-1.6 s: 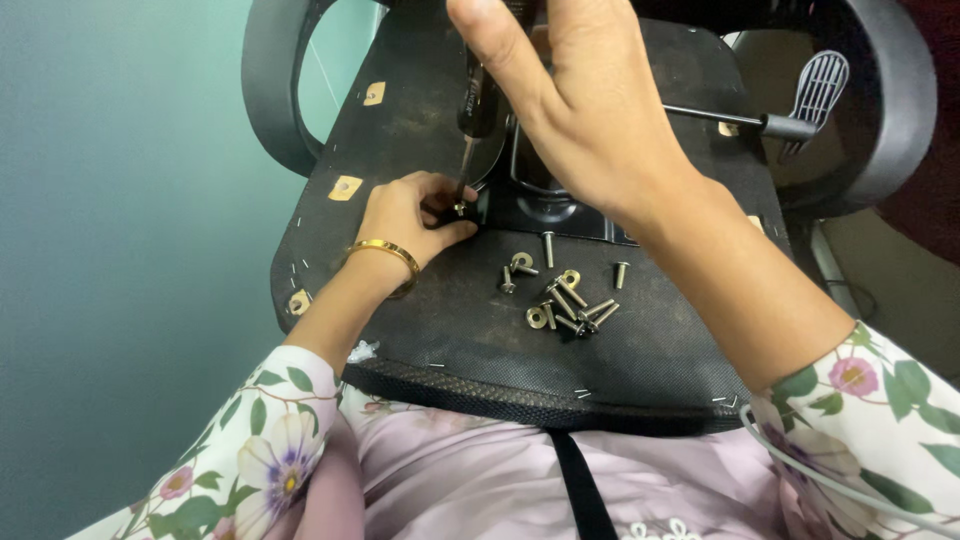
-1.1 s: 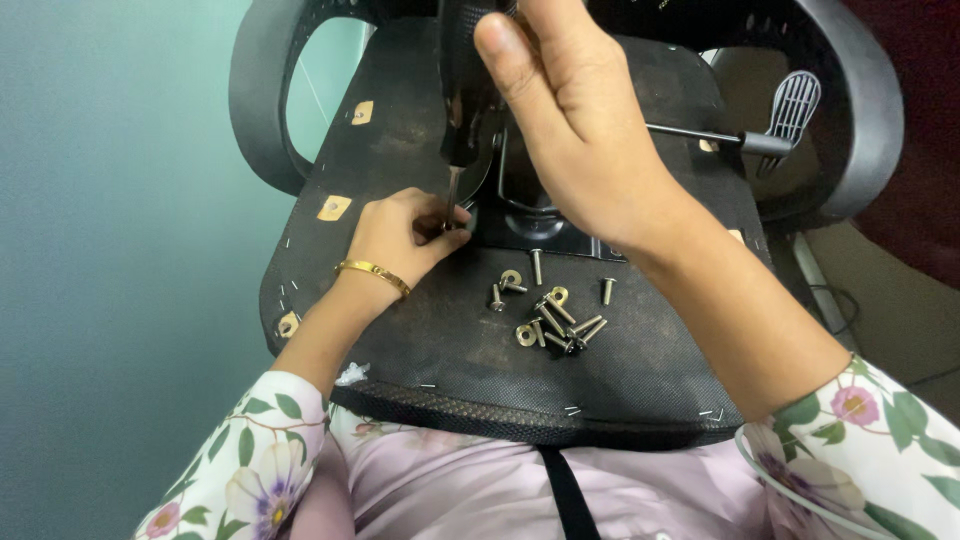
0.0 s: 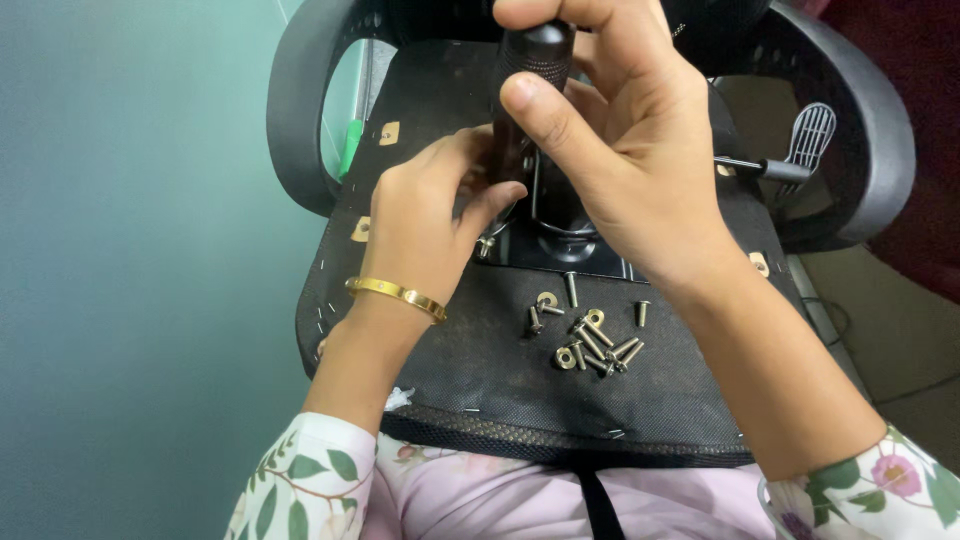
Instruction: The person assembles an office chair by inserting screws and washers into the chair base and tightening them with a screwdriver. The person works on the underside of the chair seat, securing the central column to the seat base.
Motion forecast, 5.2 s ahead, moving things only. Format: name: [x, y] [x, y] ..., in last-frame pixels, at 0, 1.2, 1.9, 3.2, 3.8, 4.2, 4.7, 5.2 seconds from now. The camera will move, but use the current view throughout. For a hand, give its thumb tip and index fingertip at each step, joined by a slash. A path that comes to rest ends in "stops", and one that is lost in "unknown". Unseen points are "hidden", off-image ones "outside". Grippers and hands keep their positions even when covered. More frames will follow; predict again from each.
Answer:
black-handled screwdriver: [514, 135] [604, 146] [616, 147] [586, 138] [581, 141] [573, 139] [555, 126] [543, 119]
silver screw with washer: [486, 245] [475, 225] [489, 247] stops
left hand: [515, 186]/[491, 136] [481, 233]/[481, 202] [488, 244]/[500, 234] [491, 253]/[502, 213] [492, 254]/[502, 215] [491, 253]/[501, 217] [491, 252]/[500, 229] [490, 257]/[504, 230]
right hand: [515, 92]/[521, 24] [648, 82]/[674, 42] [675, 75]/[702, 54] [593, 129]/[671, 43] [587, 135]/[662, 46] [584, 143]/[656, 52] [522, 126]/[603, 37] [538, 56]/[571, 30]

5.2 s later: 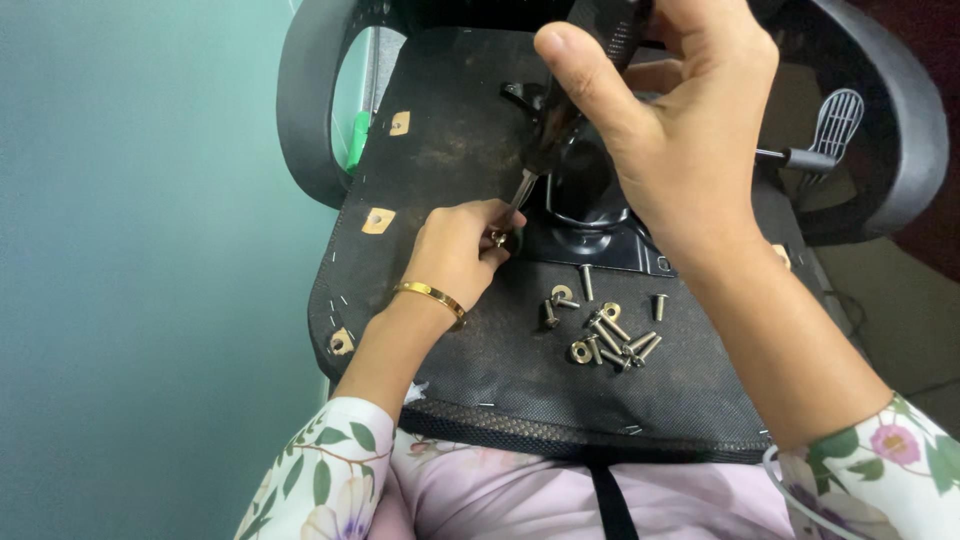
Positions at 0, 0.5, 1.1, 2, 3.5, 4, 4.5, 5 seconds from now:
black-handled screwdriver: [562, 108] [557, 113] [568, 115] [534, 122] [534, 109] [535, 107] [544, 108] [539, 99]
left hand: [501, 249]/[516, 222] [507, 253]/[519, 221] [528, 240]/[523, 220] [540, 177]/[511, 103] [538, 170]/[509, 94] [544, 172]/[522, 98] [557, 179]/[510, 76] [556, 164]/[513, 81]
right hand: [560, 41]/[595, 14] [556, 42]/[574, 20] [571, 24]/[605, 20] [541, 81]/outside [530, 126]/outside [523, 116]/outside [520, 108]/[542, 2] [526, 106]/[548, 8]

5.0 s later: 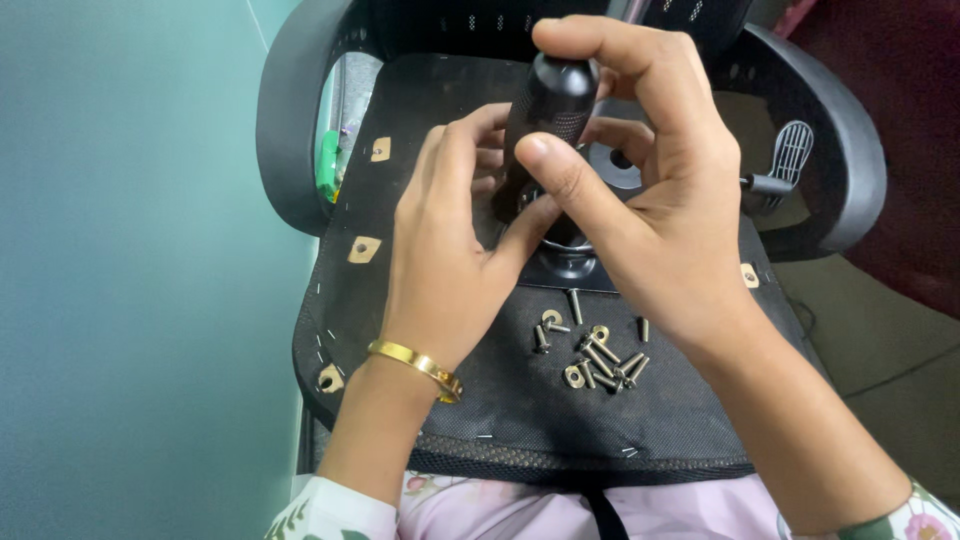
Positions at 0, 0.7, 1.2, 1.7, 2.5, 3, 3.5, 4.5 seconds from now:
black-handled screwdriver: [538, 135] [551, 133] [546, 138] [547, 137] [547, 152] [545, 153] [546, 149] [549, 142]
left hand: [552, 195]/[510, 115] [544, 193]/[519, 146] [550, 197]/[521, 114] [550, 198]/[515, 109] [567, 205]/[519, 124] [557, 209]/[520, 120] [558, 206]/[520, 119] [557, 206]/[521, 106]
right hand: [530, 144]/[552, 52] [539, 134]/[585, 48] [527, 141]/[569, 59] [528, 136]/[563, 52] [558, 149]/[568, 77] [522, 170]/[585, 68] [524, 163]/[570, 67] [543, 143]/[554, 59]

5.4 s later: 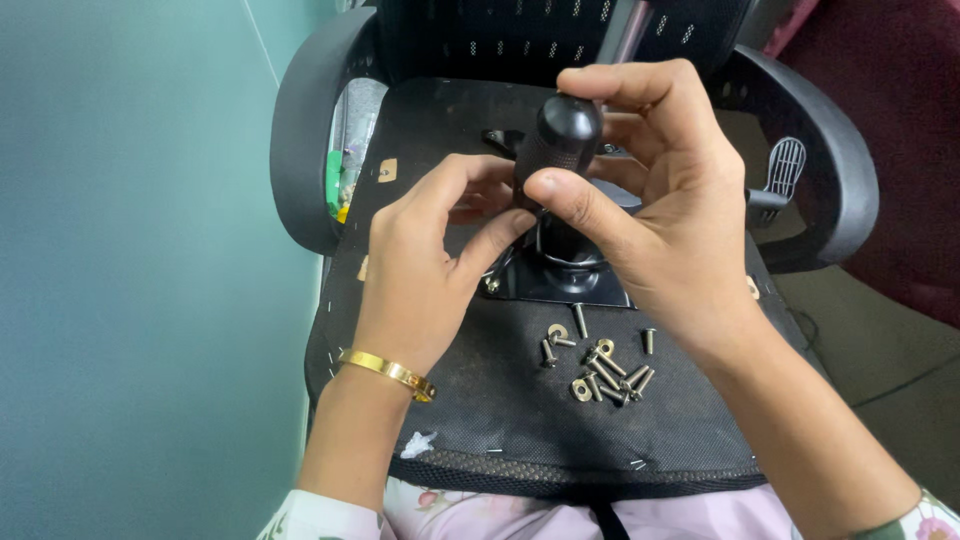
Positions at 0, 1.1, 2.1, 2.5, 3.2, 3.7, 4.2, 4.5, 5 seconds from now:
black-handled screwdriver: [549, 165] [527, 158] [517, 164] [540, 167] [534, 160] [517, 171] [533, 173] [529, 156] [527, 164]
left hand: [532, 218]/[510, 170] [528, 200]/[503, 120] [536, 204]/[512, 117] [545, 208]/[506, 118] [534, 213]/[505, 107] [545, 216]/[508, 122] [549, 219]/[517, 121] [521, 202]/[505, 117] [544, 208]/[517, 130]
right hand: [535, 186]/[582, 93] [554, 174]/[570, 84] [543, 194]/[539, 97] [522, 190]/[551, 92] [564, 167]/[588, 80] [527, 194]/[547, 87] [519, 192]/[562, 92] [555, 172]/[563, 75] [531, 172]/[568, 90]

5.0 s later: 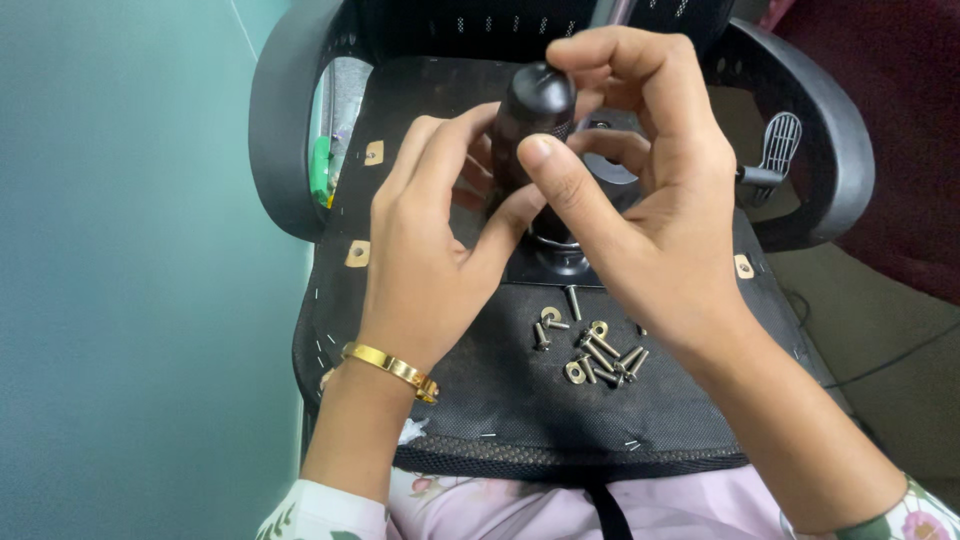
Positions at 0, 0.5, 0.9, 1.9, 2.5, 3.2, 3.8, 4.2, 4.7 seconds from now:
left hand: [541, 188]/[510, 105] [540, 201]/[497, 112] [544, 208]/[507, 99] [515, 189]/[508, 109] [515, 199]/[502, 109] [514, 185]/[506, 103] [543, 204]/[506, 97] [549, 199]/[515, 112] [536, 187]/[515, 109]
right hand: [525, 149]/[563, 57] [514, 159]/[560, 75] [519, 152]/[539, 68] [554, 140]/[574, 60] [555, 135]/[562, 41] [557, 149]/[561, 55] [545, 153]/[542, 76] [538, 168]/[556, 76] [565, 135]/[568, 60]

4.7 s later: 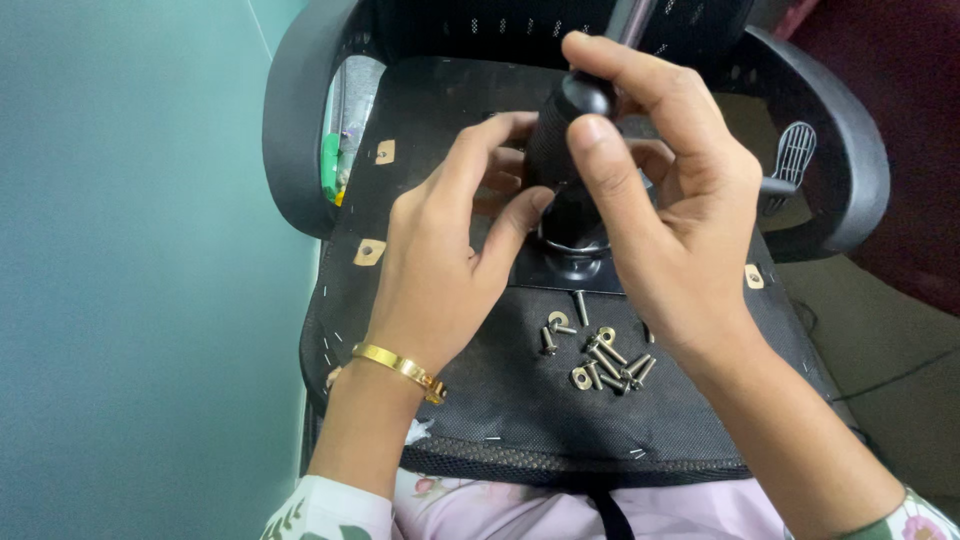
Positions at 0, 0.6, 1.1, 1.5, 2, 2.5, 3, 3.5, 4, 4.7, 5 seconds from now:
black-handled screwdriver: [555, 147] [543, 147] [547, 142] [547, 150] [548, 145] [546, 148] [538, 150] [542, 147] [533, 148] [531, 147] [524, 151]
left hand: [548, 191]/[530, 112] [544, 194]/[523, 95] [549, 186]/[521, 86] [564, 205]/[527, 83] [564, 201]/[527, 102] [559, 194]/[530, 112] [557, 193]/[520, 114] [557, 191]/[525, 113] [554, 192]/[525, 112] [549, 194]/[520, 118] [549, 197]/[520, 120]
right hand: [581, 140]/[586, 65] [582, 143]/[570, 71] [586, 137]/[572, 64] [533, 147]/[568, 82] [543, 141]/[576, 64] [558, 127]/[556, 54] [547, 139]/[551, 61] [547, 132]/[561, 58] [550, 141]/[539, 52] [541, 138]/[544, 50] [531, 148]/[539, 68]

